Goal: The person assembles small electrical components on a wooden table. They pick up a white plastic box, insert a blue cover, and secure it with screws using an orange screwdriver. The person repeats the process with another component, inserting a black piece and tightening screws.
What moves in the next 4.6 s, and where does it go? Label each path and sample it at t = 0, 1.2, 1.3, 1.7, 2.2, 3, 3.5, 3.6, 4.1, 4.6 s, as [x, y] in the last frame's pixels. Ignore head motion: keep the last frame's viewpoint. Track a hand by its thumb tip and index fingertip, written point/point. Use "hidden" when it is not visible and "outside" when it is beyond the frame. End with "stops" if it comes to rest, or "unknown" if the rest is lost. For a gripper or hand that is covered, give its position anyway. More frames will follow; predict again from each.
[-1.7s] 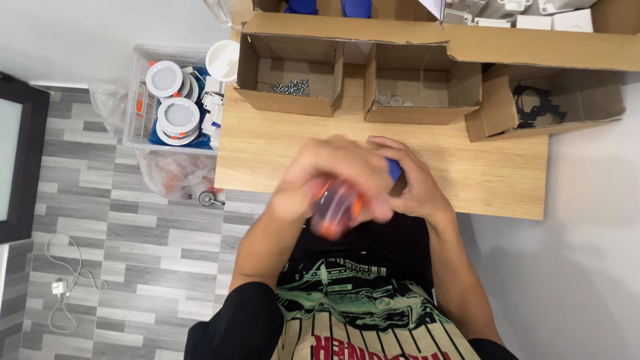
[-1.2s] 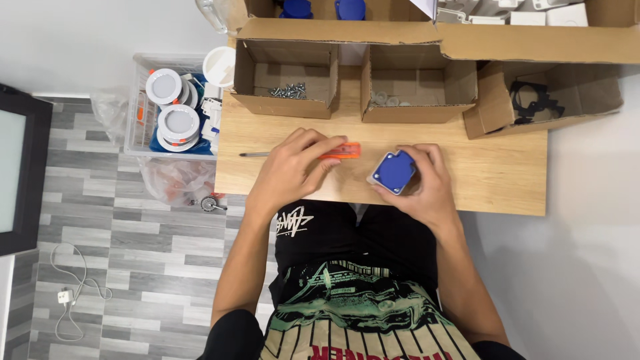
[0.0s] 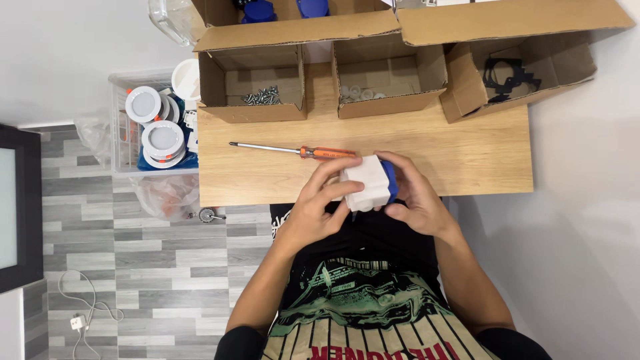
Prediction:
assembled white socket box with blue lid: [369, 183] [357, 184] [357, 185] [345, 189] [305, 188] [114, 178] [187, 146] [185, 139] hidden hidden
left hand: [356, 194]/[367, 185] [355, 209]/[341, 165] [355, 211]/[343, 170] [346, 201]/[345, 177] [313, 198]/[310, 192] [78, 184]/[101, 153] [172, 142]/[177, 140] [164, 131]/[176, 143] [105, 28]/[107, 22] [322, 3]/outside
right hand: [385, 211]/[380, 152] [366, 216]/[370, 154] [371, 200]/[371, 155] [358, 199]/[354, 182] [321, 201]/[323, 189] [377, 171]/[382, 155] [362, 173]/[363, 168] [359, 173]/[362, 165] [359, 173]/[362, 172] [361, 179]/[363, 175]

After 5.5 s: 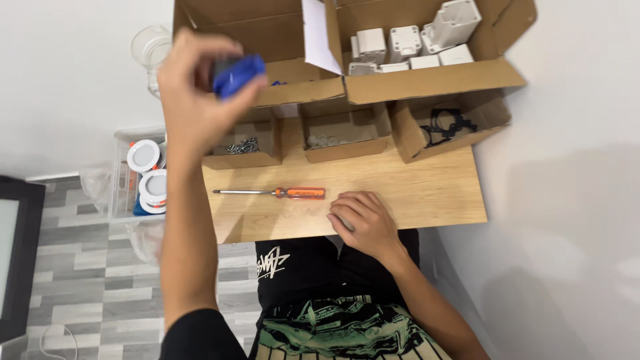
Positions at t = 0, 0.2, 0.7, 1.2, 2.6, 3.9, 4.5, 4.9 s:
blue socket cover with black insert: [236, 75] [268, 191] [354, 216] [351, 215] [352, 211] stops
black ring gasket: hidden hidden hidden hidden [452, 172] [353, 204] stops
left hand: [265, 77]/[238, 55] [289, 202]/[273, 168] [356, 232]/[363, 209] [360, 228]/[354, 208] [351, 232]/[340, 210] [348, 215]/[349, 210] stops
right hand: [330, 215]/[332, 212] [334, 216]/[331, 213] [431, 122]/[437, 118] [439, 124]/[455, 102] [476, 170]/[479, 164] [362, 214]/[361, 210] stops

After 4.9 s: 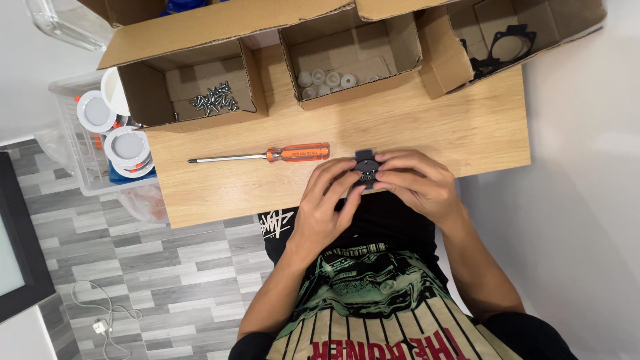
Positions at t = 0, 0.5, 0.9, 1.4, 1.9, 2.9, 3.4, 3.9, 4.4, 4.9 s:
blue socket cover with black insert: [366, 170] [366, 174] [367, 178] [364, 180] [364, 182] [346, 206] [318, 199] [304, 191] [307, 196] [305, 200]
black ring gasket: [366, 168] [366, 172] [367, 176] [363, 178] [364, 181] [345, 207] [318, 200] [304, 193] [307, 196] [308, 200]
white plastic housing box: hidden hidden hidden hidden hidden outside outside [461, 26] [426, 166] [364, 175]
left hand: [364, 184]/[362, 173] [358, 193]/[358, 192] [361, 196]/[359, 196] [369, 197]/[353, 188] [366, 195]/[354, 179] [367, 220]/[355, 170] [341, 205]/[323, 166] [302, 207]/[307, 163] [294, 208]/[304, 165] [297, 215]/[304, 173]
right hand: [373, 179]/[373, 173] [375, 188]/[377, 186] [377, 195]/[380, 191] [385, 169]/[376, 160] [375, 172]/[373, 165] [364, 197]/[361, 186] outside unknown

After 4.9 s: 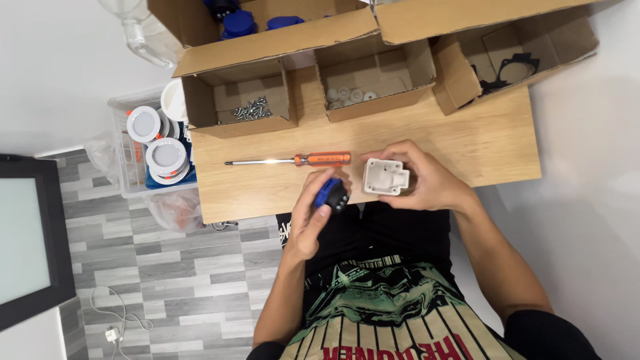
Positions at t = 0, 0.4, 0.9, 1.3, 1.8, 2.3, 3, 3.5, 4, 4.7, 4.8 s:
blue socket cover with black insert: [331, 195] [376, 183] [384, 181] [382, 180] [382, 180] [380, 182] stops
white plastic housing box: [385, 177] [388, 178] [386, 180] [384, 180] [383, 179] [378, 183] [374, 187] stops
left hand: [323, 208]/[331, 171] [388, 201]/[382, 163] [394, 200]/[391, 163] [393, 201]/[388, 164] [392, 194]/[387, 168] [390, 196]/[387, 170] [389, 201]/[381, 173] [390, 201]/[382, 172] stops
right hand: [377, 201]/[382, 159] [384, 199]/[375, 157] [382, 205]/[374, 155] [382, 205]/[374, 155] [382, 201]/[373, 155] [386, 203]/[371, 151] [344, 97]/[339, 101] [366, 82]/[339, 98] [363, 86]/[350, 83] [356, 87]/[345, 76] [354, 86]/[344, 76]

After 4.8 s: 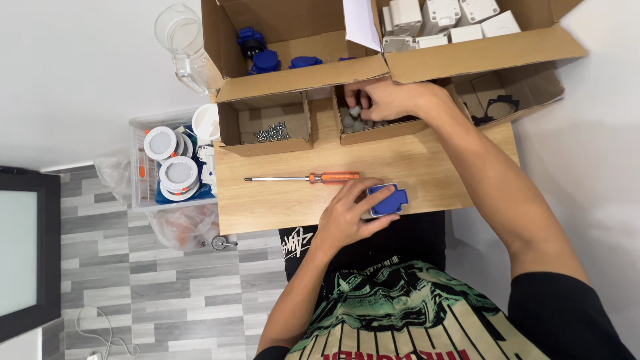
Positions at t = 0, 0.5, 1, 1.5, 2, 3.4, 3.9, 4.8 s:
orange-handled screwdriver: [304, 178] [304, 178] [304, 178] [304, 178] [304, 178] [304, 178] [304, 178] [369, 125]
blue socket cover with black insert: [386, 200] [386, 198] [386, 197] [388, 196] [387, 197] [384, 212] [340, 223] [347, 189]
white plastic housing box: [383, 202] [384, 199] [384, 198] [386, 197] [386, 197] [384, 199] [349, 209] [346, 188]
small white rubber grommet: [355, 111] [357, 115] [360, 120] [364, 126] [430, 189] hidden hidden hidden
left hand: [396, 215]/[394, 188] [395, 213]/[394, 187] [395, 212]/[393, 187] [399, 214]/[392, 186] [396, 213]/[389, 183] [387, 219]/[388, 211] [358, 234]/[344, 213] [364, 211]/[349, 180]
right hand: [363, 118]/[354, 109] [363, 127]/[347, 120] [359, 135]/[353, 128] [368, 132]/[357, 128] [434, 195]/[427, 180] [402, 195]/[400, 208] [358, 181]/[358, 166] [424, 131]/[431, 122]

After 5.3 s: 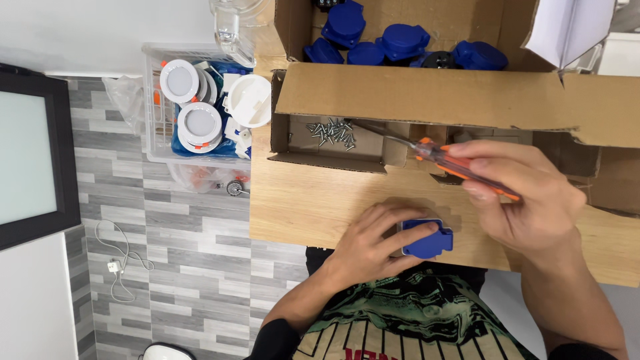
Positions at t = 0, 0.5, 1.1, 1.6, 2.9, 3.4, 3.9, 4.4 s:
orange-handled screwdriver: [422, 149] [475, 173] [543, 224] [540, 275] [551, 306] outside [556, 303] [539, 318]
blue socket cover with black insert: [426, 239] [427, 245] [433, 258] [433, 258] [433, 258] [434, 257] [429, 250] [425, 249]
white plastic housing box: [422, 237] [424, 245] [431, 259] [431, 259] [431, 259] [433, 264] [430, 256] [427, 256]
small silver screw: hidden [358, 135] [393, 165] [388, 240] [398, 260] [457, 312] [488, 306] hidden
left hand: [433, 255]/[433, 226] [432, 274]/[423, 230] [393, 258]/[384, 236] [382, 243]/[379, 221] [394, 251]/[397, 245] [450, 289]/[440, 237] [459, 278]/[449, 233] [456, 278]/[447, 233]
right hand: [472, 182]/[467, 172] [555, 211]/[560, 187] outside outside outside outside [577, 306]/[585, 255] [493, 335]/[532, 294]

